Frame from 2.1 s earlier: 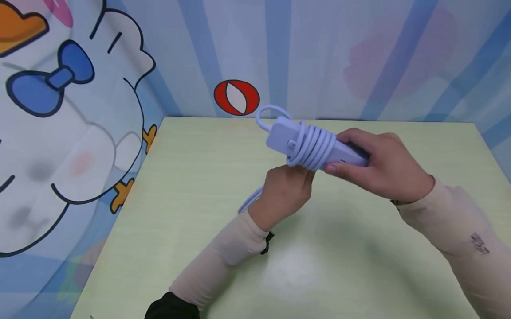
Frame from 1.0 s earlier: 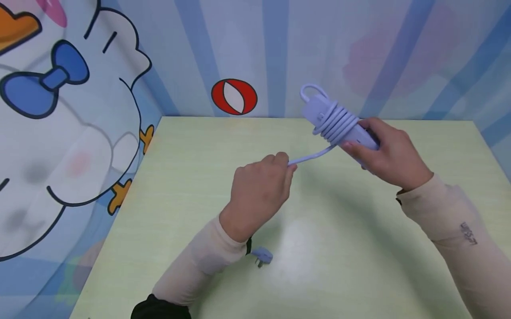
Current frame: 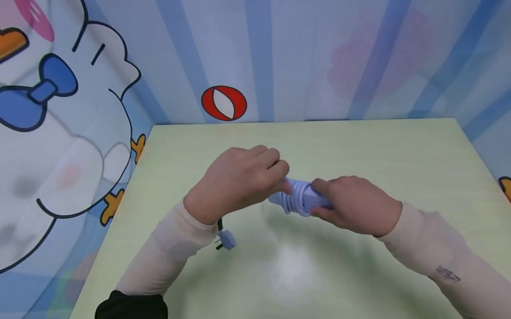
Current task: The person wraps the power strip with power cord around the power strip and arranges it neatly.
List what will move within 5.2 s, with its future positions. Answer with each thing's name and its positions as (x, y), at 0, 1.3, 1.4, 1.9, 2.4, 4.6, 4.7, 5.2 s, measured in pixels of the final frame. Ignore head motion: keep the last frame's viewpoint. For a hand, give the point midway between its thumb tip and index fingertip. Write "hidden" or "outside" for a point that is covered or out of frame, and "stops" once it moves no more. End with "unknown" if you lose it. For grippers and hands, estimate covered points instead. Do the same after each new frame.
lavender power strip with cord: (300, 197) (294, 154) (297, 143) (319, 112) (300, 140) (279, 165) (283, 155) (293, 135)
left hand: (280, 180) (299, 173) (301, 170) (290, 179) (272, 162) (299, 187) (299, 187) (286, 186)
right hand: (307, 206) (305, 165) (308, 156) (325, 129) (309, 155) (295, 169) (298, 159) (307, 145)

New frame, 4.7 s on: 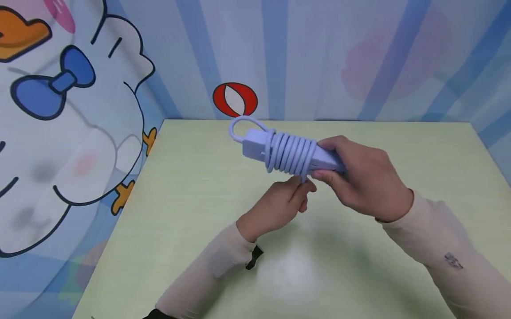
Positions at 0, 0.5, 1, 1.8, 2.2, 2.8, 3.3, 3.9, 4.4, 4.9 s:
lavender power strip with cord: (294, 154) (304, 135) (299, 146) (293, 171) (289, 172) (291, 185) (289, 184) (292, 184) stops
left hand: (308, 187) (294, 185) (288, 184) (287, 201) (289, 188) (296, 185) (286, 212) (289, 229) (295, 241) (291, 188)
right hand: (309, 160) (317, 146) (312, 155) (301, 173) (295, 178) (293, 188) (297, 185) stops

